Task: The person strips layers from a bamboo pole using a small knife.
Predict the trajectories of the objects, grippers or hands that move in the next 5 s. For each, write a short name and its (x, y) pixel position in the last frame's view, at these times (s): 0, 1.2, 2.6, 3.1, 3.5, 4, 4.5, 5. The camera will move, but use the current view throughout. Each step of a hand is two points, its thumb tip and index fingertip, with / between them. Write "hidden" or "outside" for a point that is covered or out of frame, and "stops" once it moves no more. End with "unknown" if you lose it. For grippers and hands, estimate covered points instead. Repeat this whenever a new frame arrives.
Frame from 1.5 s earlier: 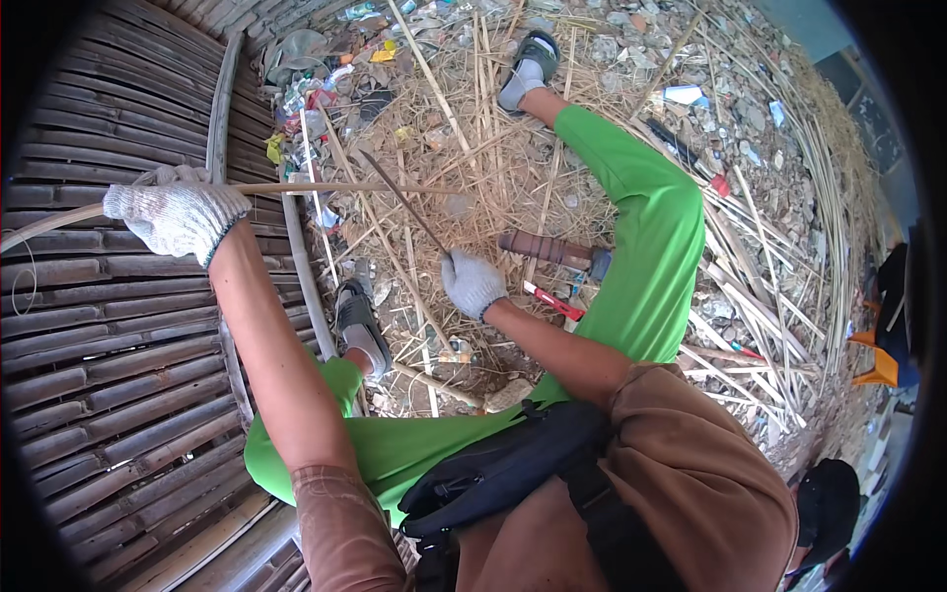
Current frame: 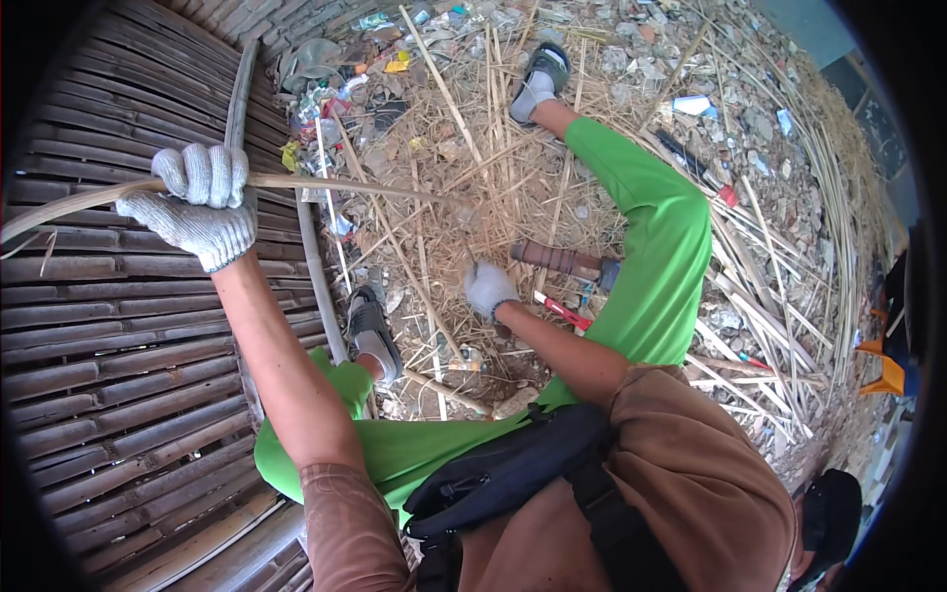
long thin bamboo strip: (274, 181) (294, 66) (226, 180) (358, 101) (302, 191) (245, 251) (208, 259) (211, 254)
machete with wooden handle: (468, 249) (514, 191) (362, 188) (353, 124) (340, 174) (498, 302) (465, 238) (414, 231)
left hand: (116, 211)/(181, 199) (279, 75)/(278, 49) (327, 182)/(339, 147) (361, 295)/(349, 265) (168, 251)/(187, 211) (94, 276)/(115, 235) (95, 252)/(115, 212) (90, 250)/(111, 207)
right hand: (467, 270)/(475, 274) (501, 232)/(500, 238) (348, 216)/(370, 210) (328, 111)/(327, 136) (317, 162)/(322, 198) (505, 321)/(522, 327) (465, 264)/(463, 277) (421, 258)/(438, 264)

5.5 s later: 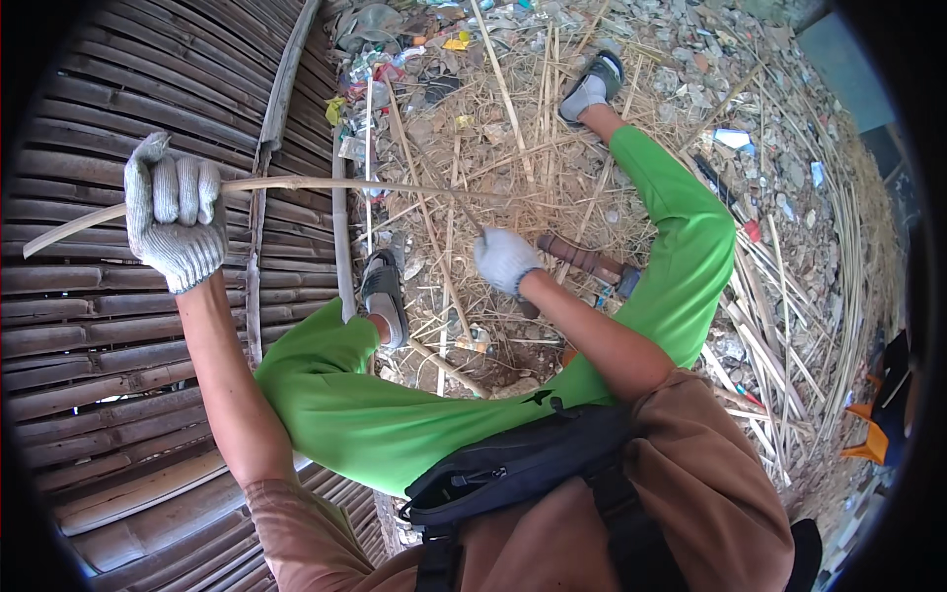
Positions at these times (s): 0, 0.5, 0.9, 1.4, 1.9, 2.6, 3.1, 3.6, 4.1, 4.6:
long thin bamboo strip: (281, 182) (286, 188) (298, 187) (301, 185) (298, 187) (256, 156) (265, 171) (278, 163) (286, 173) (289, 181)
machete with wooden handle: (466, 212) (470, 215) (387, 214) (451, 215) (506, 235) (330, 182) (331, 194) (359, 182) (357, 196) (423, 207)
left hand: (128, 168)/(155, 134) (130, 182)/(150, 153) (134, 183)/(153, 154) (133, 183)/(153, 159) (139, 181)/(157, 152) (107, 172)/(163, 123) (114, 165)/(155, 157) (129, 132)/(161, 141) (132, 148)/(158, 156) (129, 167)/(154, 166)
right hand: (473, 239)/(482, 255) (474, 256)/(485, 256) (425, 252)/(438, 250) (484, 259)/(488, 251) (517, 270)/(523, 272) (354, 228)/(370, 229) (356, 237)/(372, 241) (380, 228)/(394, 232) (383, 229)/(398, 231) (439, 238)/(449, 235)

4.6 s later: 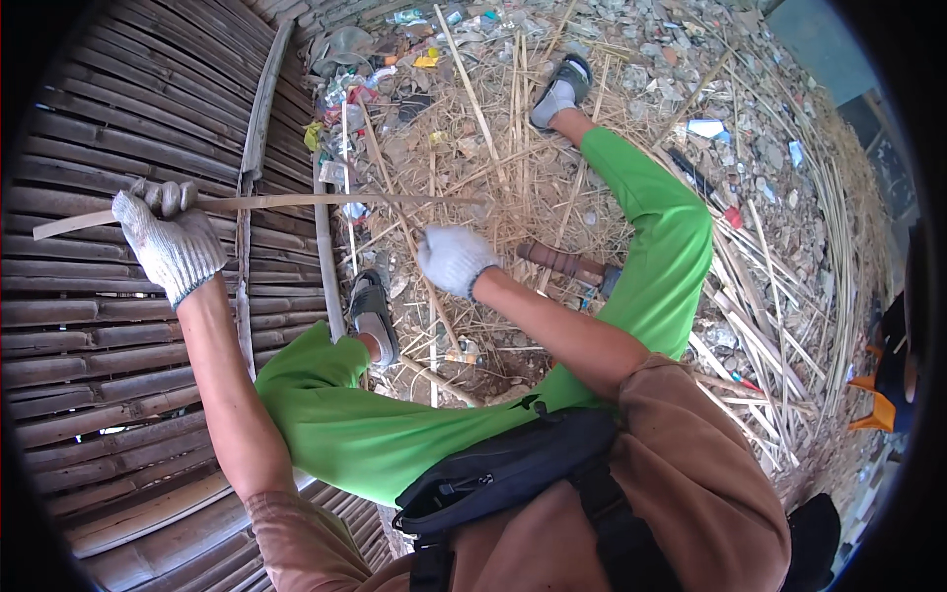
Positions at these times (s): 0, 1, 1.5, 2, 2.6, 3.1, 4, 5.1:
long thin bamboo strip: (274, 200) (285, 204) (283, 204) (267, 218) (288, 136) (355, 113) (263, 183) (242, 204)
machete with wooden handle: (407, 219) (461, 235) (466, 241) (474, 241) (507, 249) (544, 104) (347, 163) (380, 207)
left hand: (120, 190)/(144, 189) (121, 199)/(139, 203) (102, 212)/(140, 216) (102, 226)/(142, 223) (368, 150)/(372, 152) (348, 123)/(346, 107) (95, 204)/(99, 188) (92, 211)/(117, 186)
right hand: (423, 249)/(434, 246) (475, 261)/(481, 260) (476, 267)/(484, 268) (488, 275)/(496, 279) (511, 274)/(521, 277) (480, 149)/(480, 138) (356, 214)/(381, 213) (379, 244)/(388, 224)

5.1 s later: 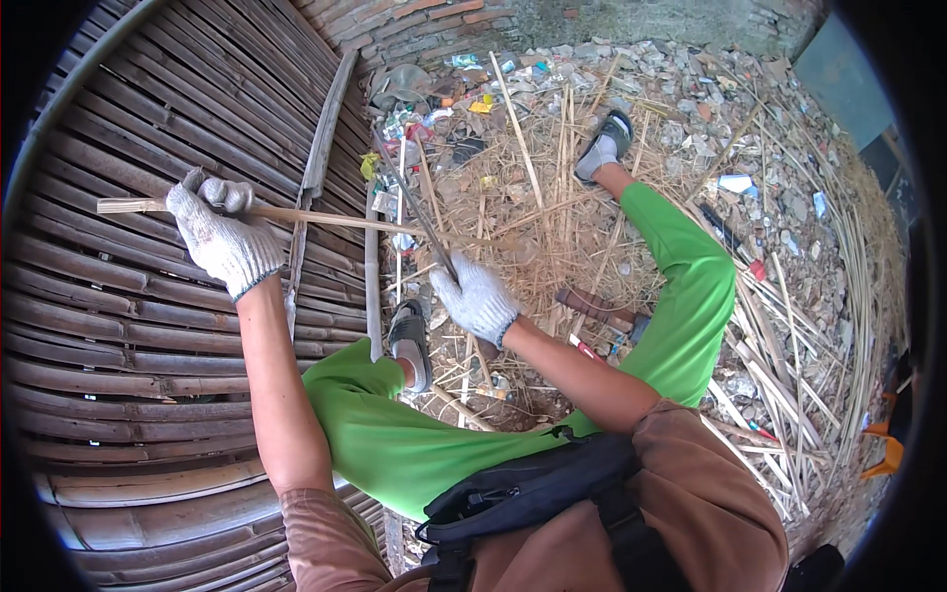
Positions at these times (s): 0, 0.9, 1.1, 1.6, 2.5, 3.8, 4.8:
long thin bamboo strip: (318, 218) (316, 215) (316, 211) (312, 221) (316, 214) (343, 226) (345, 227)
machete with wooden handle: (436, 241) (465, 262) (449, 252) (461, 258) (471, 257) (487, 267) (547, 277)
left hand: (172, 191)/(200, 175) (181, 177)/(207, 163) (175, 185)/(208, 156) (160, 207)/(204, 168) (151, 216)/(207, 187) (138, 237)/(195, 213) (148, 224)/(193, 221)
right hand: (434, 274)/(441, 258) (477, 295)/(483, 294) (459, 292)/(466, 288) (467, 289)/(476, 295) (471, 284)/(472, 294) (497, 291)/(503, 287) (551, 311)/(556, 309)

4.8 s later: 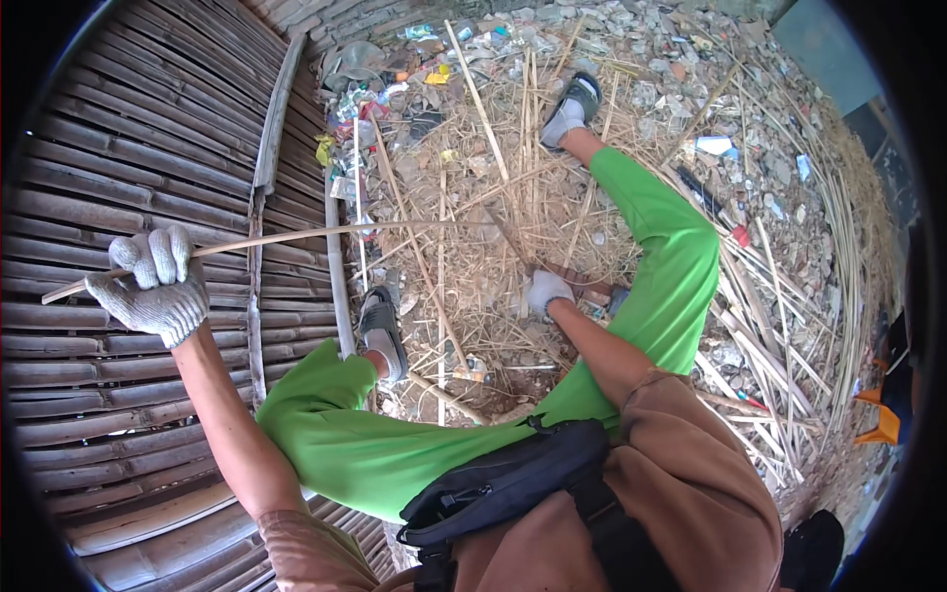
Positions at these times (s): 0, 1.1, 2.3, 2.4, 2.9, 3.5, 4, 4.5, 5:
long thin bamboo strip: (278, 237) (271, 204) (293, 217) (295, 211) (304, 220) (239, 241) (257, 264) (342, 319) (399, 189)
machete with wooden handle: (515, 249) (470, 243) (490, 257) (512, 257) (554, 218) stops
small red utility knife: (548, 348) (548, 348) (548, 348) (548, 348) (548, 348) (548, 348) (530, 337) (421, 496) (506, 277)
left hand: (87, 277)/(127, 264) (123, 171)/(135, 181) (123, 207)/(134, 215) (124, 207)/(135, 212) (114, 217)/(131, 234) (109, 235)/(138, 247) (128, 244)/(152, 248) (214, 429)/(235, 398) (329, 441)/(346, 379)
right hand: (520, 285)/(526, 282) (475, 264)/(483, 264) (501, 289)/(506, 283) (511, 283)/(516, 278) (564, 261)/(577, 252) (554, 320)/(560, 313) (530, 281)/(529, 289) (427, 210)/(422, 239) (501, 123)/(499, 142)

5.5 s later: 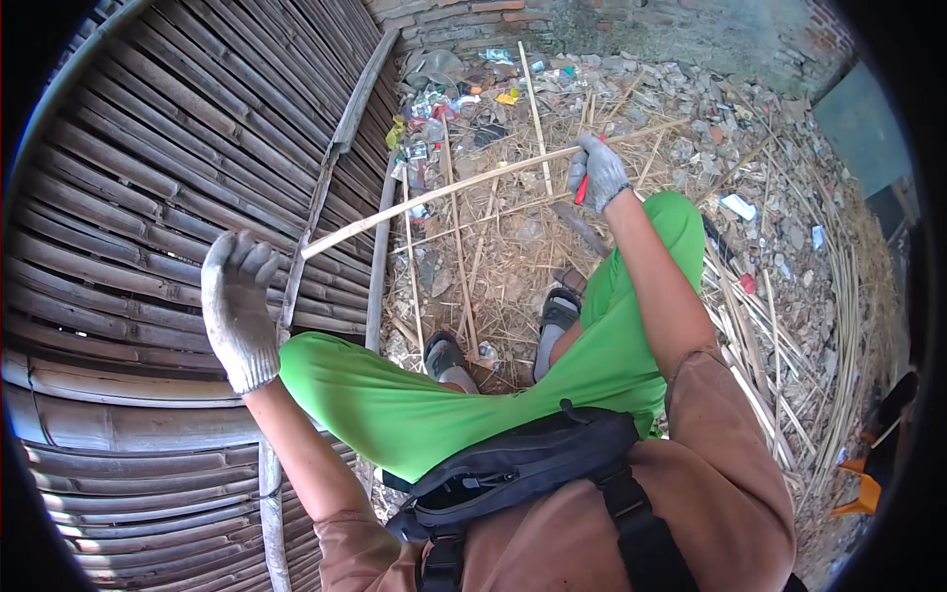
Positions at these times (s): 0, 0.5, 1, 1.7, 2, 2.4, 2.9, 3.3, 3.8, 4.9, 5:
long thin bamboo strip: (496, 172) (488, 276) (469, 267) (440, 263) (399, 284) (385, 292) (392, 290) (368, 301) (375, 285) (376, 300) (373, 294)
small red utility knife: (584, 184) (535, 237) (511, 244) (538, 246) (534, 247) (528, 265) (532, 264) (492, 264) (496, 253) hidden hidden
left hand: (216, 270)/(235, 236) (453, 283)/(477, 280) (462, 284)/(453, 257) (348, 289)/(378, 270) (268, 316)/(295, 290) (261, 321)/(285, 298) (310, 295)/(332, 270) (381, 263)/(400, 249) (395, 274)/(408, 248) (400, 265)/(435, 279) (387, 264)/(422, 287)
right hand: (581, 135)/(580, 149) (522, 200)/(517, 217) (507, 213)/(498, 232) (533, 257)/(531, 268) (529, 258)/(534, 263) (520, 274)/(530, 284) (522, 275)/(531, 279) (491, 275)/(498, 278) (493, 264)/(495, 271) (494, 254)/(498, 281) (494, 262)/(505, 285)

